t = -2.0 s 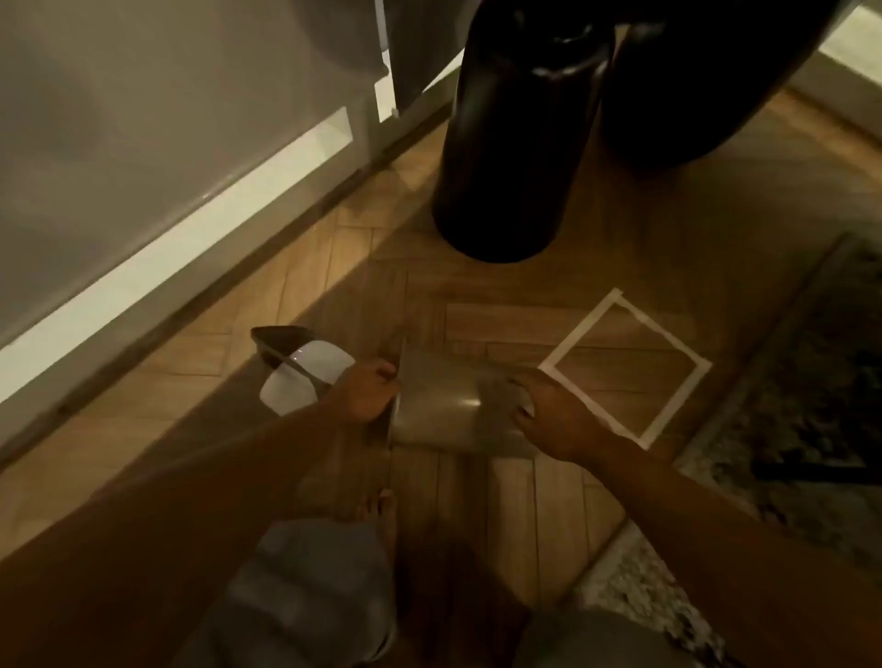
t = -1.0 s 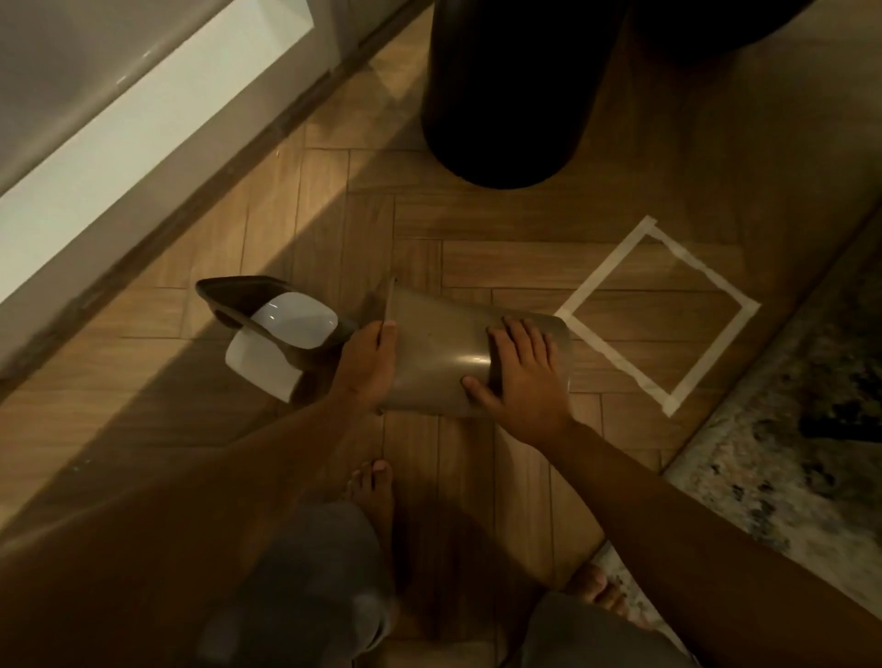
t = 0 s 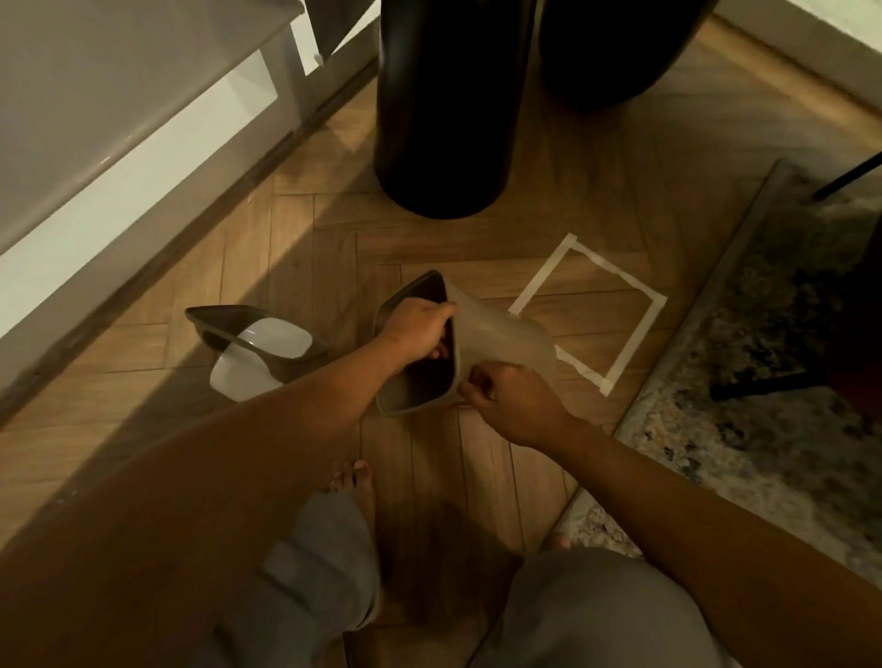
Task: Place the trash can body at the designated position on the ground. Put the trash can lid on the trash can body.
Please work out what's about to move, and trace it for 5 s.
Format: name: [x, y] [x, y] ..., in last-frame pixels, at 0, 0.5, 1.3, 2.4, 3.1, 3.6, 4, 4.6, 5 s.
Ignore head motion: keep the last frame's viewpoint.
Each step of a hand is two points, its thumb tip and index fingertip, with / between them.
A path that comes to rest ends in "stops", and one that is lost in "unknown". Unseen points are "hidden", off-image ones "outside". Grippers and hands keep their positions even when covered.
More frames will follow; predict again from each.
beige trash can body: [462, 344] [480, 341] [475, 334] [528, 389] [551, 404] [544, 397] stops
beige and white swing lid: [259, 351] [259, 351] [259, 351] [259, 351] [259, 351] [259, 351] [258, 354] [261, 349] [297, 318]
left hand: [452, 305]/[452, 329] [512, 320]/[508, 341] [420, 339]/[416, 324] [492, 347]/[488, 306] [509, 394]/[513, 345] [358, 332]/[360, 310] [244, 336]/[238, 333] [239, 335]/[249, 336] [263, 303]/[275, 304]
right hand: [462, 383]/[473, 395] [508, 372]/[525, 392] [527, 343]/[527, 294] [604, 420]/[604, 439] [604, 450]/[615, 450] [460, 347]/[464, 342] [343, 345]/[345, 338] [293, 362]/[292, 350] [315, 306]/[317, 286]

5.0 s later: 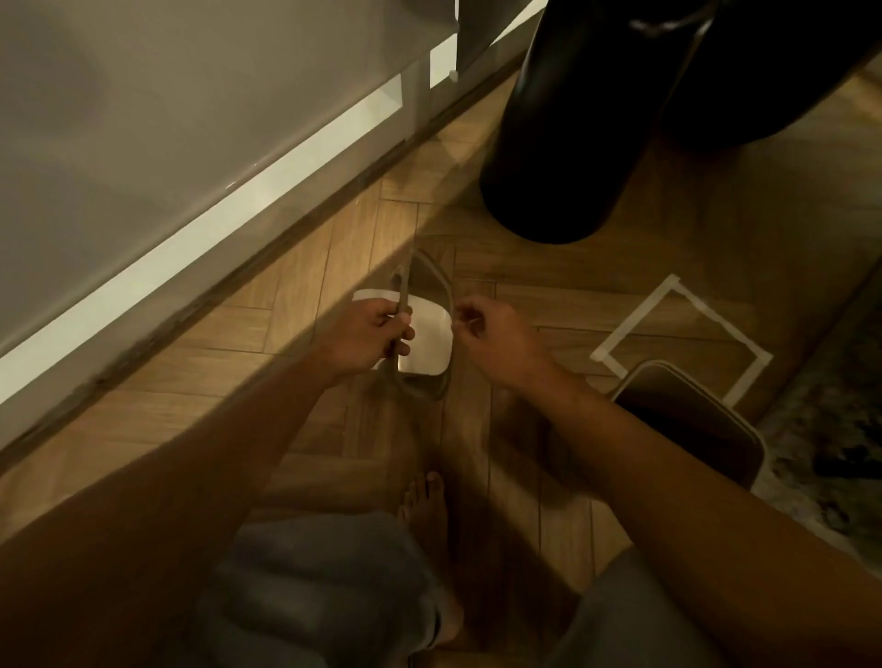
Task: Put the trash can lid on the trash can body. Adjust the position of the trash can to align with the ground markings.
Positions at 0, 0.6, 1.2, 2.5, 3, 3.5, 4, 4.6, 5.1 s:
beige and white swing lid: [416, 328] [527, 299] [738, 374] [671, 420] [645, 432] [636, 431] [661, 441] [654, 434] [668, 442]
left hand: [404, 314]/[412, 315] [560, 390]/[566, 368] [779, 509]/[787, 472] [698, 389]/[661, 389] [617, 394]/[619, 389] [595, 407]/[588, 408] [720, 400]/[701, 354] [711, 392]/[702, 352] [695, 455]/[693, 363]
right hand: [453, 323]/[452, 302] [682, 312]/[655, 315] [879, 448]/[850, 434] [782, 508]/[757, 482] [742, 545]/[729, 513] [735, 526]/[723, 510] [766, 451]/[776, 412] [764, 442]/[770, 416] [730, 501]/[799, 456]

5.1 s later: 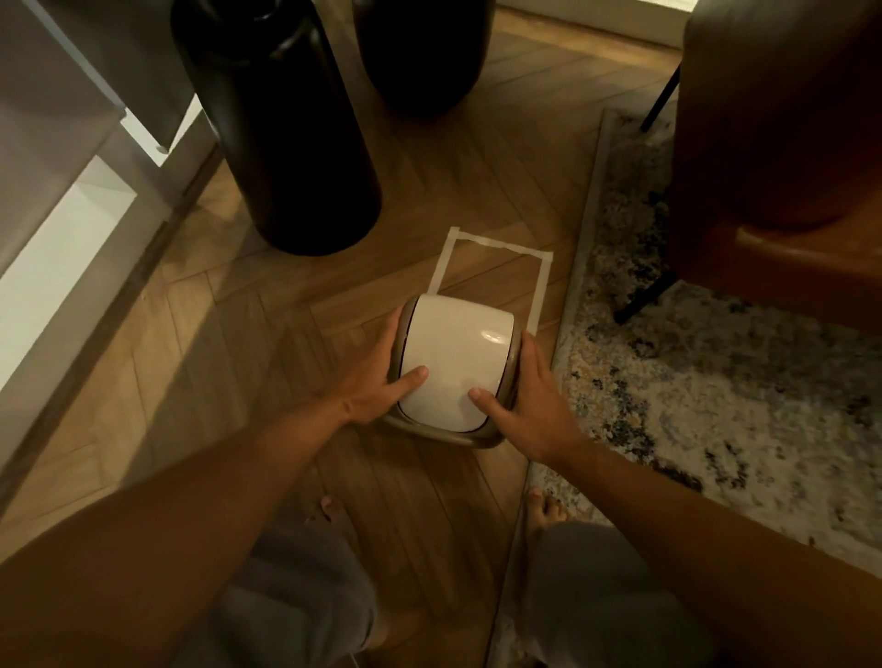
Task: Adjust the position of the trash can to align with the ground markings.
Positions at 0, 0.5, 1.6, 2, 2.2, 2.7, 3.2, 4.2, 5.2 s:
beige trash can body: [446, 435] [453, 437] [456, 305] [457, 263] [457, 251] [454, 229] [453, 227] [478, 241] [503, 232]
beige and white swing lid: [456, 365] [462, 371] [455, 260] [457, 214] [457, 201] [454, 170] [454, 169] [484, 175] [517, 162]
left hand: [431, 368]/[405, 299] [432, 410]/[399, 347] [428, 291]/[394, 262] [435, 243]/[402, 209] [437, 229]/[404, 193] [438, 205]/[406, 166] [427, 188]/[403, 161] [460, 207]/[437, 167] [489, 194]/[467, 156]
right hand: [471, 388]/[515, 326] [466, 429]/[518, 375] [468, 310]/[508, 257] [469, 260]/[506, 212] [470, 244]/[503, 199] [470, 211]/[503, 170] [473, 208]/[494, 173] [505, 221]/[519, 193] [531, 207]/[554, 173]

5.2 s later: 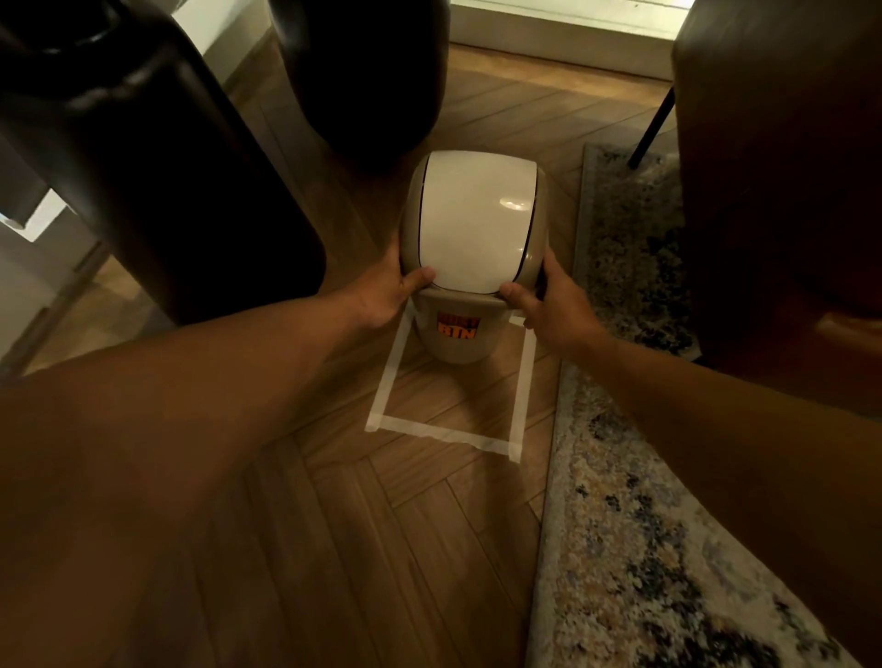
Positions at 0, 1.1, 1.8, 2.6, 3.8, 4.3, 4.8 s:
beige trash can body: [463, 322] [469, 378] [465, 367] [463, 347] [458, 368] stops
beige and white swing lid: [475, 225] [490, 280] [484, 268] [480, 249] [478, 269] stops
left hand: [440, 270]/[409, 218] [429, 327]/[390, 264] [428, 326]/[419, 264] [420, 301]/[413, 254] [425, 327]/[407, 270] [445, 332]/[406, 214] [441, 336]/[409, 208]
right hand: [500, 285]/[529, 236] [549, 347]/[585, 303] [515, 340]/[544, 282] [513, 315]/[539, 263] [504, 337]/[541, 285] [477, 340]/[564, 236] [481, 350]/[564, 235]

